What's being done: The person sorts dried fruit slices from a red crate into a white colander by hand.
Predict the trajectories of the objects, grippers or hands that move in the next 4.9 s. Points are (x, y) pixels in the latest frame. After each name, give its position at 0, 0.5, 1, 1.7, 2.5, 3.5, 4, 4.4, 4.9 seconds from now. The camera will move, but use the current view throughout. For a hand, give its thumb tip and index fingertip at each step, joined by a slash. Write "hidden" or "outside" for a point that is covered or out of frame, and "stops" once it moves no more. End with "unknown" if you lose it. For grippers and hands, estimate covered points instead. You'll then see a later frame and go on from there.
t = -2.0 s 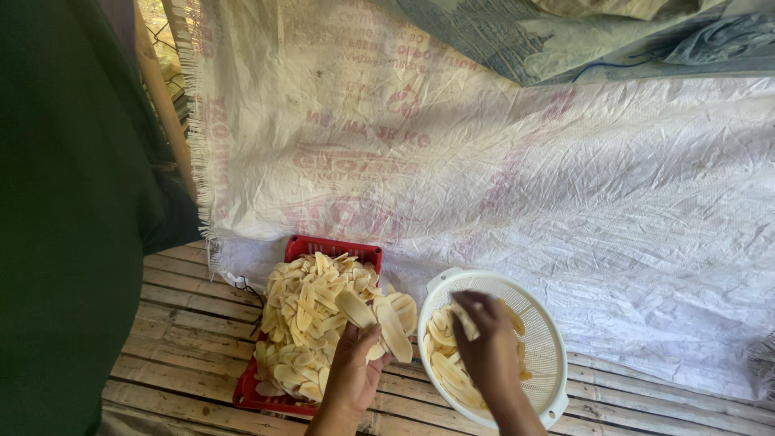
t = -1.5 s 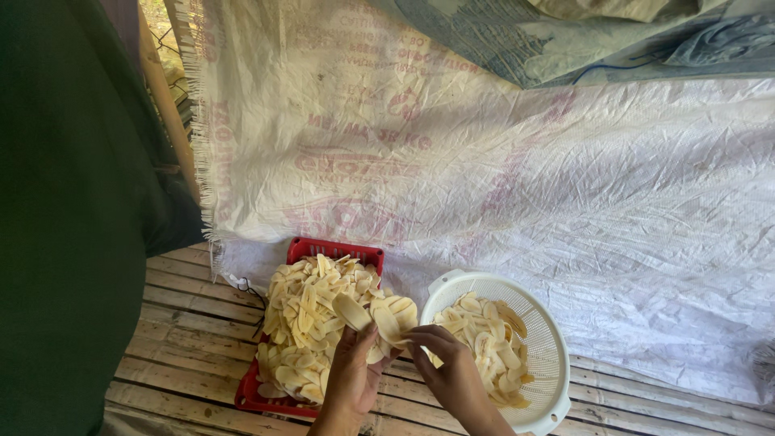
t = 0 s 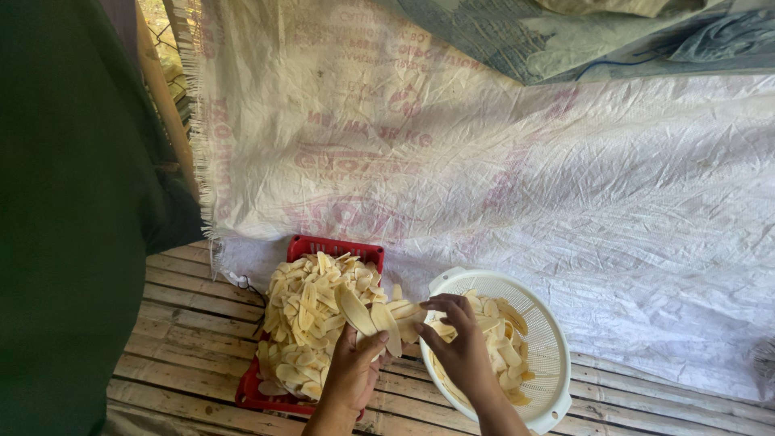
bunch of pale fruit slices: (378, 319) (377, 317) (380, 316) (367, 323) (367, 318) (381, 322) (373, 326) (372, 325) (372, 337)
left hand: (384, 338)/(377, 309) (376, 331)/(381, 316) (377, 327)/(380, 311) (363, 333)/(367, 318) (361, 326)/(363, 308) (380, 334)/(386, 325) (372, 331)/(384, 323) (372, 336)/(383, 328) (363, 333)/(383, 326)
right hand: (418, 329)/(424, 307) (393, 330)/(395, 324) (445, 322)/(450, 302) (394, 349)/(392, 342) (438, 330)/(438, 320) (443, 324)/(442, 304) (427, 324)/(423, 322) (421, 322)/(415, 313) (394, 344)/(388, 334)

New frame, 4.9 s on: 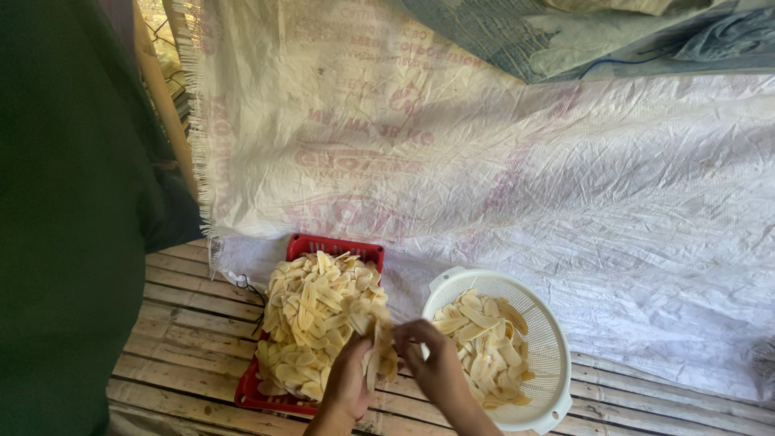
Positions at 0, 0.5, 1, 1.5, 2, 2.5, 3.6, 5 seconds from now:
bunch of pale fruit slices: (377, 337) (391, 342) (396, 347) (372, 327) (363, 319) (371, 327) (377, 338) (404, 316)
left hand: (368, 332)/(388, 326) (388, 357)/(405, 349) (391, 367)/(408, 363) (378, 328)/(369, 306) (367, 322)/(360, 305) (391, 337)/(384, 314) (360, 322)/(383, 315) (410, 312)/(409, 296)
right hand: (399, 344)/(393, 333) (400, 320)/(396, 315) (402, 312)/(400, 310) (407, 317)/(406, 309) (410, 347)/(411, 343) (405, 331)/(401, 326) (473, 275)/(472, 273) (470, 295)/(468, 296)

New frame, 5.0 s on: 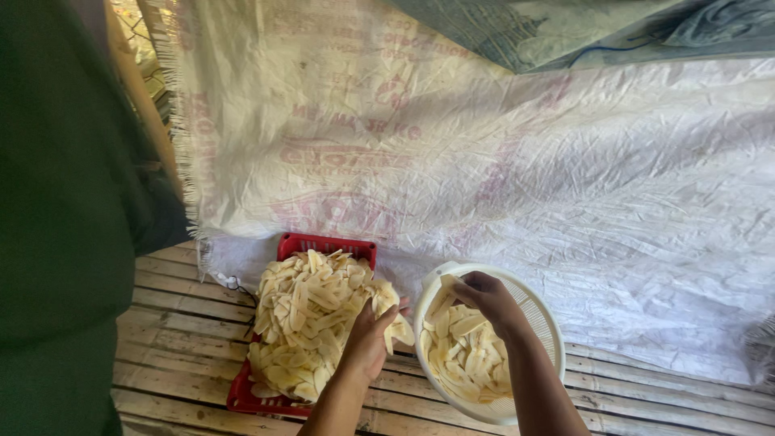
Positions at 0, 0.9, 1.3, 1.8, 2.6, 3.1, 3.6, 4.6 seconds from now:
bunch of pale fruit slices: (390, 312) (491, 287) (442, 285) (409, 285) (395, 296) (386, 303) stops
left hand: (395, 308)/(395, 291) (509, 298)/(497, 278) (454, 290)/(444, 272) (419, 286)/(408, 268) (402, 295)/(390, 274) (398, 301)/(387, 283) (396, 301)/(384, 281) (386, 295)/(385, 284)
right hand: (455, 288)/(454, 289) (522, 294)/(516, 282) (473, 296)/(468, 279) (471, 310)/(467, 306) (432, 322)/(445, 315) (447, 294)/(448, 293) (439, 307)/(435, 296) (421, 308)/(421, 295)

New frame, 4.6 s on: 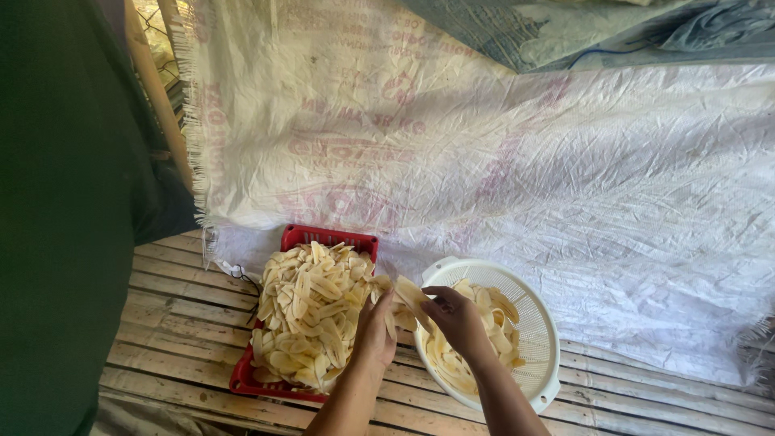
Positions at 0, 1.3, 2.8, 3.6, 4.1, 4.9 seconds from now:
bunch of pale fruit slices: (394, 303) (384, 291) (401, 305) (421, 302) (417, 307) (432, 326)
small stack of curved fruit slices: hidden (421, 276) (439, 263) stops
left hand: (390, 292)/(389, 282) (400, 289)/(390, 274) (399, 304)/(403, 288) (429, 306)/(431, 294) (419, 318)/(426, 296) (424, 315)/(436, 307)
right hand: (424, 306)/(425, 293) (428, 283)/(427, 272) (414, 296)/(416, 291) (445, 314)/(438, 303) (514, 274)/(511, 266) (450, 305)/(448, 302)

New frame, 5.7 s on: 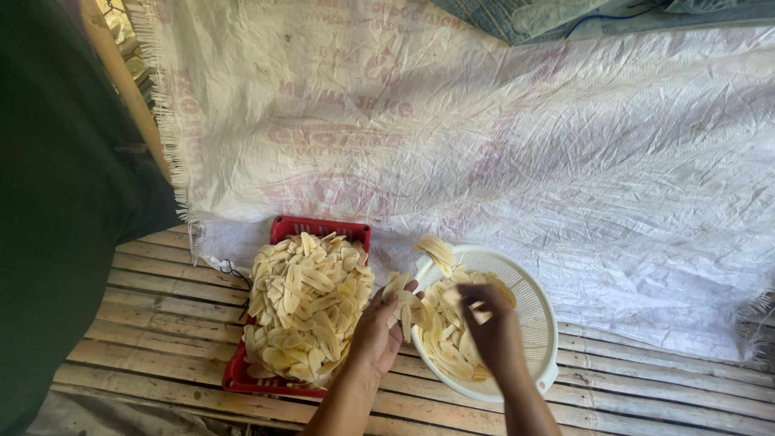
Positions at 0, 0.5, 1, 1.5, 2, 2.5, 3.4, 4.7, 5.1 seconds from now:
bunch of pale fruit slices: (402, 300) (403, 302) (406, 297) (404, 304) (406, 303) (396, 305) (386, 311) hidden hidden
thin yellow fruit slice: hidden hidden hidden hidden hidden hidden (386, 315) (450, 328) (473, 323)
left hand: (393, 295)/(405, 280) (392, 295)/(400, 280) (400, 301)/(407, 287) (388, 302)/(395, 284) (399, 307)/(408, 288) (381, 302)/(389, 285) (374, 305)/(397, 298) (424, 318)/(424, 316) (364, 298)/(367, 265)
right hand: (458, 301)/(454, 288) (441, 312)/(434, 306) (415, 330)/(419, 316) (448, 317)/(448, 303) (410, 338)/(413, 317) (458, 312)/(453, 307) (468, 314)/(468, 293) (467, 319)/(464, 312) (489, 310)/(486, 303)

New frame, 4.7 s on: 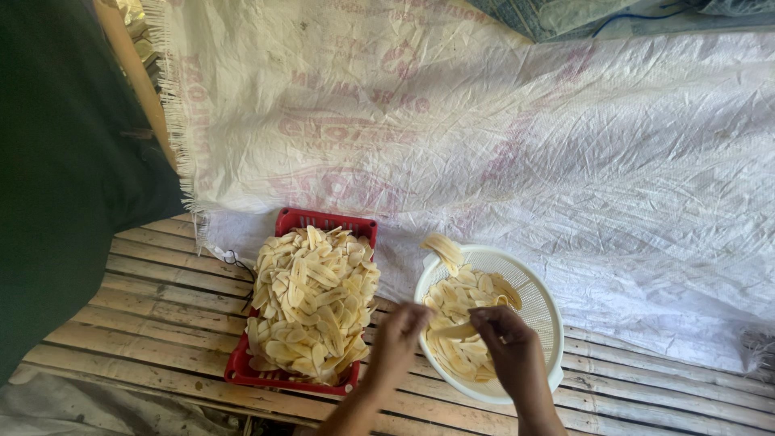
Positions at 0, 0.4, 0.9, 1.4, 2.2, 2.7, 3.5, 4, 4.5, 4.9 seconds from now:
handful of pale fruit slices: hidden (357, 266) (360, 261) (353, 264) (330, 277) (359, 307) (389, 330) (380, 326) (376, 326) (387, 332)
thin yellow fruit slice: (457, 329) (480, 325) (480, 325) hidden hidden hidden hidden hidden hidden hidden
left hand: (430, 318)/(431, 316) (370, 295)/(374, 262) (376, 286)/(377, 266) (343, 271)/(342, 258) (300, 262)/(317, 254) (348, 295)/(358, 277) (383, 335)/(383, 293) (368, 336)/(372, 282) (378, 329)/(375, 284) (384, 333)/(380, 288)
right hand: (475, 321)/(471, 314) (497, 313)/(494, 307) (498, 316)/(494, 311) (482, 320)/(479, 313) (410, 318)/(406, 311) (380, 305)/(378, 283) (427, 271)/(422, 262) (443, 299)/(442, 284) (386, 342)/(380, 322) (404, 316)/(399, 304)

